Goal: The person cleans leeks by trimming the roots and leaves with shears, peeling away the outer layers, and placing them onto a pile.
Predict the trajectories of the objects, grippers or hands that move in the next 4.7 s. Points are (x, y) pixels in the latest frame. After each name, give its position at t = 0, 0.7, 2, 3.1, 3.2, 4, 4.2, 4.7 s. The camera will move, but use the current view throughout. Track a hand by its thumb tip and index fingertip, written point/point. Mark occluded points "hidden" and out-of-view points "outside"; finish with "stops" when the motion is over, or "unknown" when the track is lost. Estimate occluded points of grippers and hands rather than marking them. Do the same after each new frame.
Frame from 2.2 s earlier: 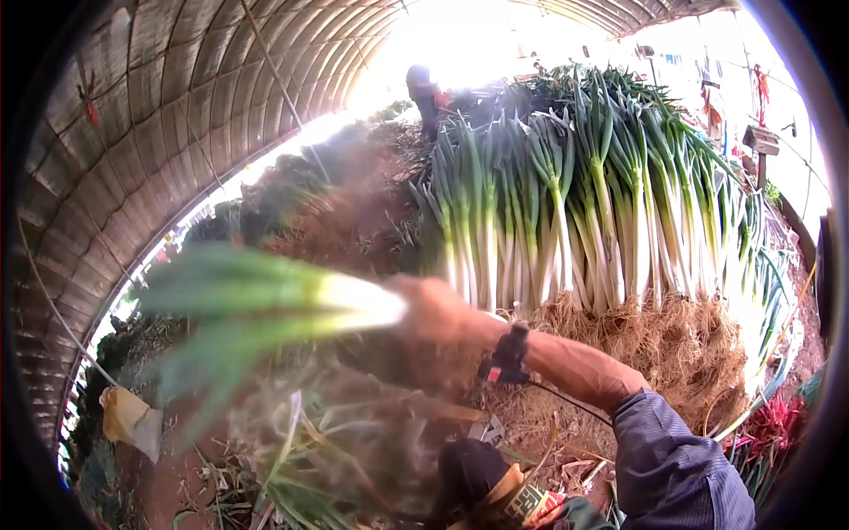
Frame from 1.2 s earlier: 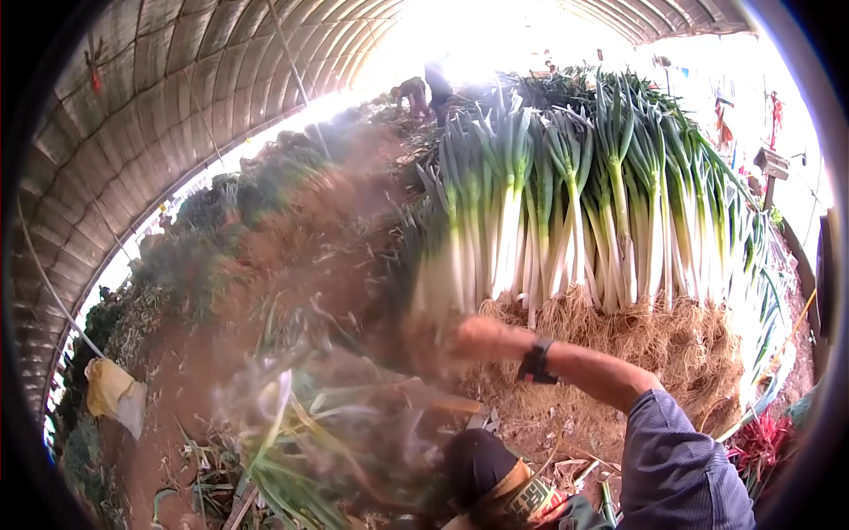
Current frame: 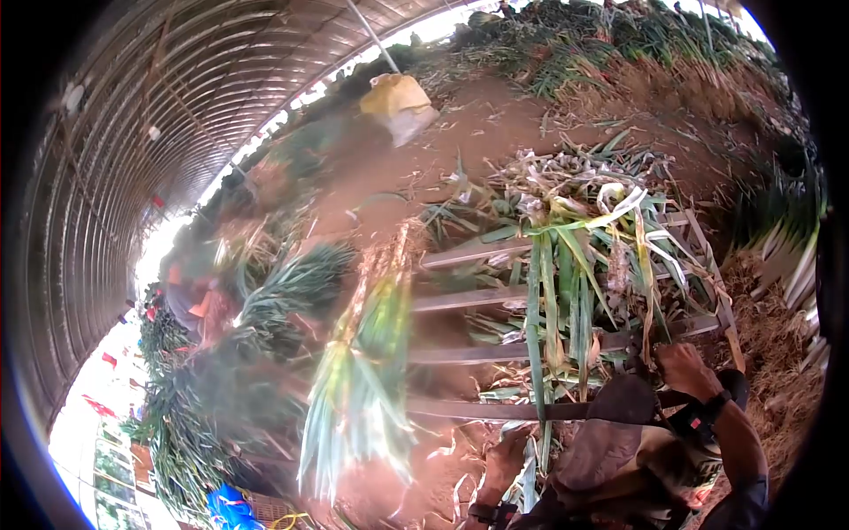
metal shears: hidden (479, 345) hidden hidden hidden (512, 282) (546, 302) (550, 318)
left hand: (524, 441)/(527, 432) (514, 383)/(521, 377) (335, 330)/(334, 330) (347, 337)/(346, 342) (360, 323)/(366, 328) (531, 324)/(515, 309) (578, 349)/(538, 318) (573, 359)/(565, 336)
right hand: (665, 367)/(664, 359) (574, 385)/(566, 352) (597, 344)/(599, 330) (596, 339)/(597, 328) (599, 345)/(600, 332) (563, 359)/(551, 288) (548, 349)/(552, 295) (572, 378)/(570, 328)

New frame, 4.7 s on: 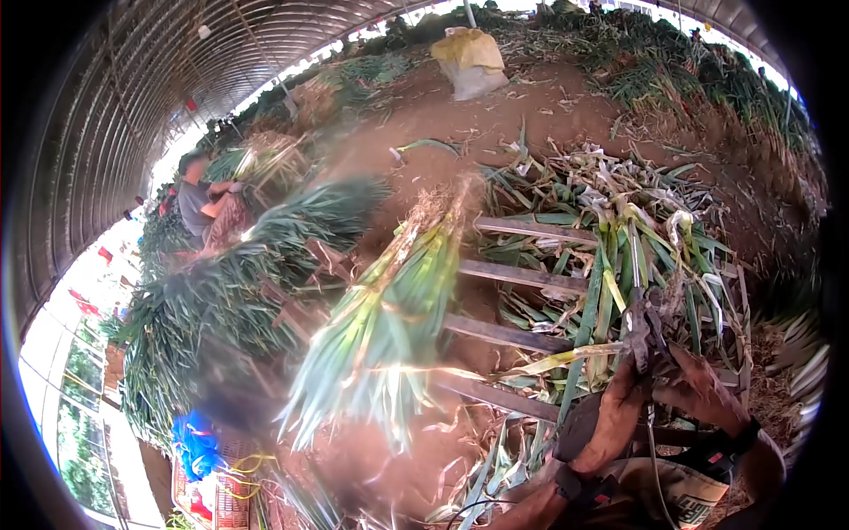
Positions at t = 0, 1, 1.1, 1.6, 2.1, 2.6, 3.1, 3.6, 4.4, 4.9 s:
metal shears: (643, 331) (662, 366) (659, 369) (662, 369) (667, 383) (670, 382) (668, 382) (668, 383) (663, 376) (657, 382)
bunch of unpeeled dark green leeks: (427, 274) (427, 274) (427, 274) (429, 274) (465, 291) (492, 318) (547, 333) stops
bunch of unpeeled pale green leeks: (365, 291) (365, 291) (365, 291) (365, 291) (365, 291) (365, 291) (365, 291) (365, 291) (396, 316) (405, 316)
left hand: (649, 380)/(643, 353) (377, 377)/(361, 370) (376, 377)/(362, 367) (388, 382)/(382, 377) (479, 431)/(465, 423) (512, 449)/(502, 442) (482, 336)/(461, 317) (510, 342)/(504, 330) (459, 311)/(429, 264) (465, 313)/(436, 266)
right hand: (657, 401)/(663, 349) (661, 405)/(666, 386) (657, 407)/(665, 388) (660, 413)/(667, 393) (663, 423)/(671, 407) (664, 424)/(674, 409) (664, 424)/(675, 406) (664, 422)/(676, 401) (659, 413)/(666, 395) (654, 418)/(662, 398)

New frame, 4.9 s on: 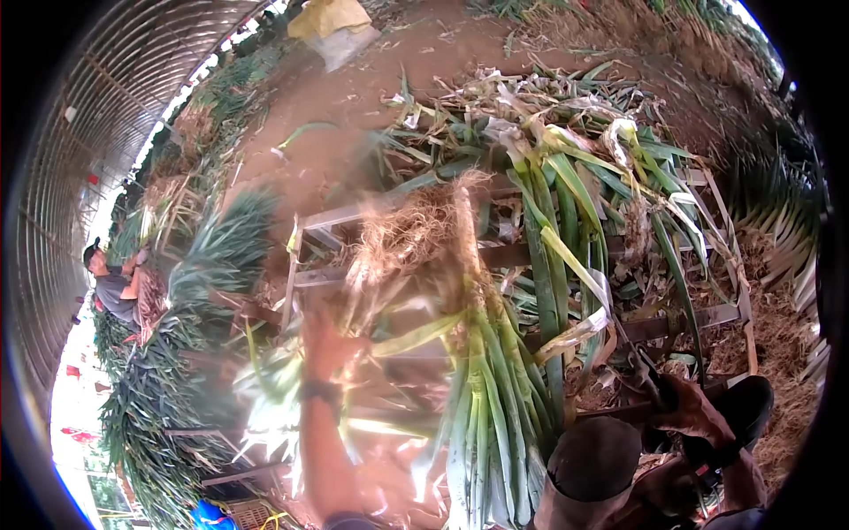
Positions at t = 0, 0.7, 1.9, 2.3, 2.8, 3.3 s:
metal shears: (646, 372) (646, 374) (648, 376) (650, 379) (680, 391) (737, 399)
bunch of unpeeled pale green leeks: (332, 338) (360, 343) (357, 324) (371, 341) (299, 370) (237, 521)
left hand: (372, 344)/(320, 297) (383, 355)/(352, 321) (379, 323)/(346, 290) (395, 336)/(369, 308) (322, 333)/(281, 313) (533, 324)/(330, 276)
right hand: (650, 425)/(656, 390) (655, 428)/(660, 392) (653, 429)/(665, 394) (651, 429)/(666, 398) (679, 447)/(692, 406) (722, 454)/(743, 394)

